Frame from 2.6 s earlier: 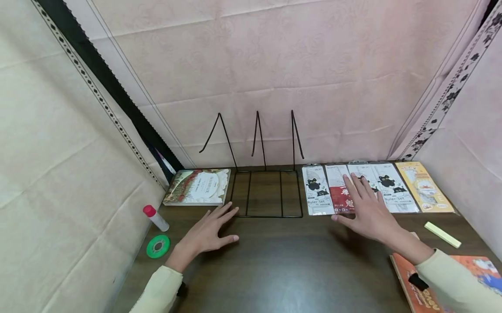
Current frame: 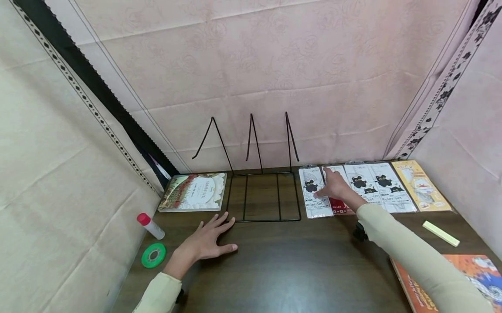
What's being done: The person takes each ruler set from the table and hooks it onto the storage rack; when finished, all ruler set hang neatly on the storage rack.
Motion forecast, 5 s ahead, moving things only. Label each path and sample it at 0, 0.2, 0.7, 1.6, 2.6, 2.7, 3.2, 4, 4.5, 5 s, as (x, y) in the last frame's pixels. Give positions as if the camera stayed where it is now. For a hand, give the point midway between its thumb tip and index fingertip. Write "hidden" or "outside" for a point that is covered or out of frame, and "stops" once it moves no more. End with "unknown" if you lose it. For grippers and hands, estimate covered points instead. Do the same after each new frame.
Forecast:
white ruler set pack with black cartoon: (315, 191) (314, 190) (313, 192) (291, 189) (241, 188) (238, 189) (225, 185) (227, 176) (229, 165) (231, 158)
right hand: (318, 181) (317, 182) (315, 182) (292, 183) (247, 183) (244, 183) (234, 180) (234, 172) (235, 160) (235, 153)

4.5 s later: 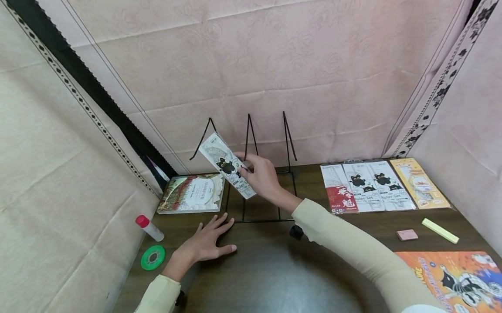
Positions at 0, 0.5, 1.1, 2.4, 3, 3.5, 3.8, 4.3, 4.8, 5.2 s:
white ruler set pack with black cartoon: (227, 165) (229, 158) (229, 153) (223, 153) (217, 151) stops
right hand: (233, 161) (234, 153) (235, 150) (232, 160) (250, 161) (278, 160) (291, 158) (320, 156) (337, 161) (339, 170)

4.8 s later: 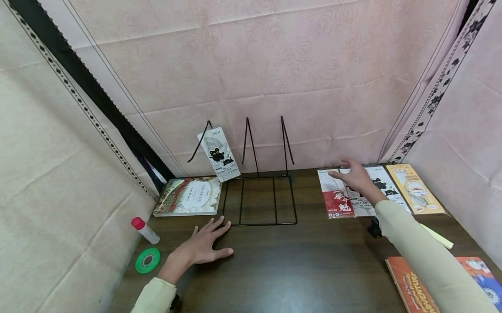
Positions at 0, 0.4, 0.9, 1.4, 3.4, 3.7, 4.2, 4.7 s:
red and white ruler set pack: (335, 193) (335, 193) (335, 194) (335, 193) (303, 191) (293, 191) (276, 194) (270, 192)
right hand: (334, 165) (336, 174) (335, 179) (335, 180) (301, 180) (293, 181) (281, 189) (276, 187)

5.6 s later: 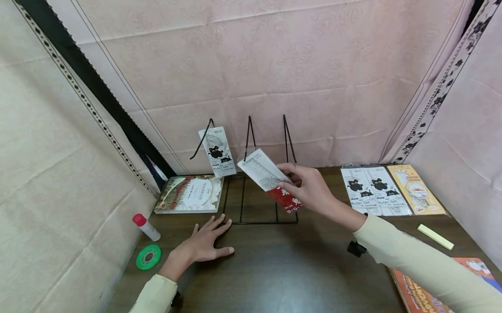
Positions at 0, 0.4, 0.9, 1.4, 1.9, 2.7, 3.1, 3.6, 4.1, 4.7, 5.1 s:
red and white ruler set pack: (270, 180) (269, 173) (267, 165) (264, 158) (260, 155) (254, 153) stops
right hand: (274, 177) (272, 170) (271, 161) (265, 153) (261, 150) (258, 153) (264, 159) (291, 164) (321, 165) (351, 169) (361, 177)

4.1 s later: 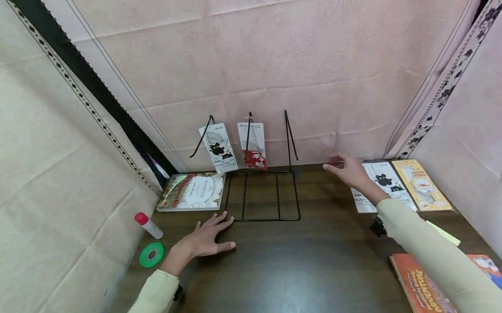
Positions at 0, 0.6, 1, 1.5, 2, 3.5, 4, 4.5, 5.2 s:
white ruler set pack with black cartoon: (364, 189) (364, 189) (364, 189) (364, 187) (364, 187) (349, 187) (337, 183) (329, 180) (326, 175)
right hand: (324, 162) (355, 165) (365, 173) (363, 177) (363, 176) (347, 175) (335, 173) (334, 173) (332, 166)

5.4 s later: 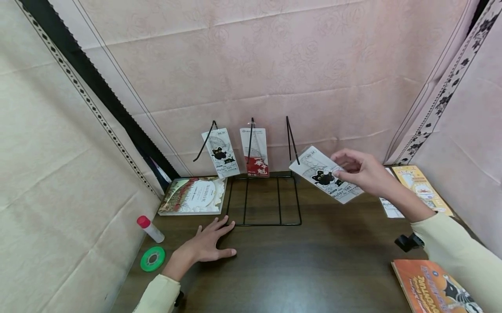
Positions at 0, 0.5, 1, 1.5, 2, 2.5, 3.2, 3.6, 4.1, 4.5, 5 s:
white ruler set pack with black cartoon: (326, 175) (320, 167) (312, 161) (304, 156) (297, 152) (292, 150) (286, 149) stops
right hand: (331, 167) (323, 159) (316, 152) (308, 149) (302, 149) (298, 149) (303, 150) (316, 151) (338, 152) (356, 155) (373, 162)

